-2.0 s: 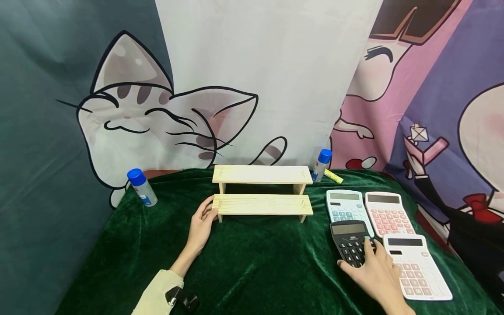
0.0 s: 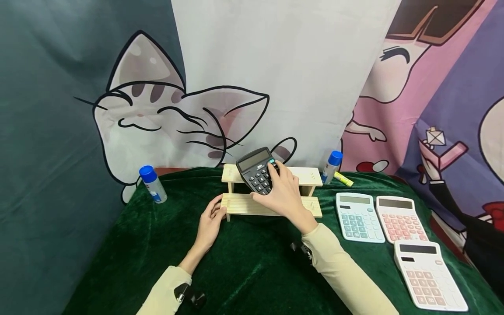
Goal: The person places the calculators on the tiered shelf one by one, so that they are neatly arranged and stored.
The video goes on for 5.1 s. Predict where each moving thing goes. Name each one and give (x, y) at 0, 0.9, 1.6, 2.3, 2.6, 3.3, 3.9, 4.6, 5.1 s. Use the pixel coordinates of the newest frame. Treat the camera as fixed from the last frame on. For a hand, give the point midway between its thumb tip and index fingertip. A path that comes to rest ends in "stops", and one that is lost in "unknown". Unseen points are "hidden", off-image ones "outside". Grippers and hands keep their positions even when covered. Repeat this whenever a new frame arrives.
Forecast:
black calculator: (261, 173) (257, 171) (257, 172) (252, 170) stops
right hand: (259, 177) (258, 173) (271, 185) (257, 188) (256, 186) (258, 185) (310, 184) (355, 204) (354, 214)

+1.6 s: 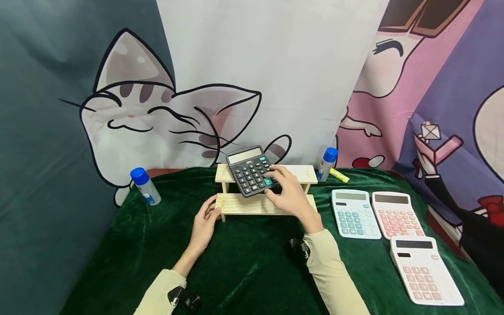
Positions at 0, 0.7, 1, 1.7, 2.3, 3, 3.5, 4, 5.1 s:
white calculator with blue keys: (355, 214) (355, 214) (355, 214) (355, 214) (355, 214) (355, 214) (354, 214) (354, 214) (348, 196)
right hand: (265, 184) (251, 187) (249, 186) (251, 185) (304, 182) (350, 202) (350, 212) (350, 211) (346, 192)

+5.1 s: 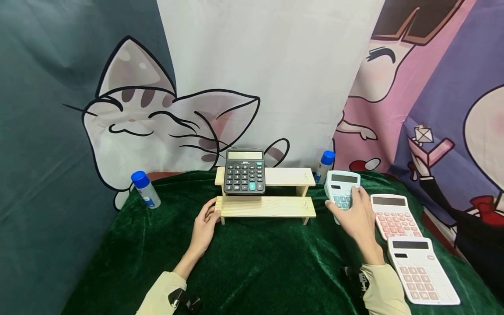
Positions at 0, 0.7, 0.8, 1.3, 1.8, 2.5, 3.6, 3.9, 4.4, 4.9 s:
white calculator with blue keys: (346, 197) (312, 183) (307, 181) (295, 176) (291, 175) (293, 176) (285, 173) stops
right hand: (343, 193) (308, 181) (303, 179) (288, 175) (287, 172) (300, 186) (290, 183) stops

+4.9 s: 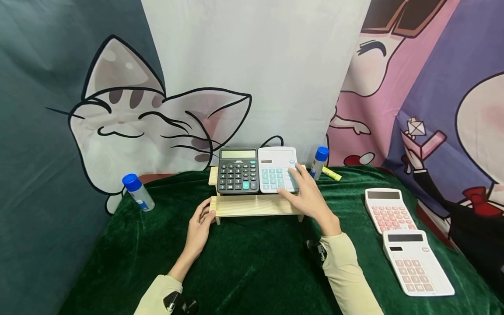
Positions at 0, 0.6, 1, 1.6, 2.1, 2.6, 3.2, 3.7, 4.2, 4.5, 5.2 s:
white calculator with pale pink keys: (417, 262) (417, 262) (417, 262) (417, 262) (416, 262) (398, 254) (375, 243) (335, 232) (308, 227) (295, 229) (264, 223)
right hand: (284, 179) (315, 180) (364, 203) (399, 225) (409, 247) unknown

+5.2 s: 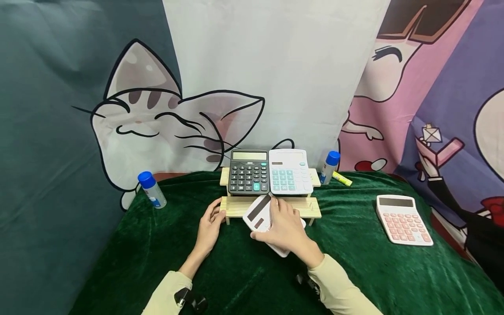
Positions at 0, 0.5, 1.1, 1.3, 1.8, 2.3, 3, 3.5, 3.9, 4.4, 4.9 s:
white calculator with pale pink keys: (273, 224) (266, 221) (253, 216) (253, 216) (250, 211) stops
right hand: (261, 215) (259, 208) (256, 217) (257, 222) (257, 216) (264, 217) (262, 215) (262, 215) (287, 220) (355, 205) (387, 202)

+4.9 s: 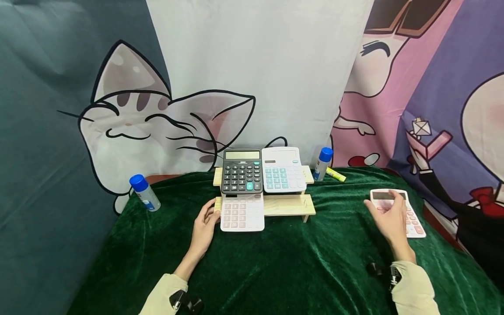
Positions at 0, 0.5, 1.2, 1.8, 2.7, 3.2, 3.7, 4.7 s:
pink calculator with pink keys: (397, 214) (395, 212) (395, 212) (381, 201) (356, 187) (332, 194) (308, 218) (301, 220)
right hand: (380, 197) (396, 213) (397, 213) (381, 202) (355, 190) (330, 198) (306, 220) (300, 223)

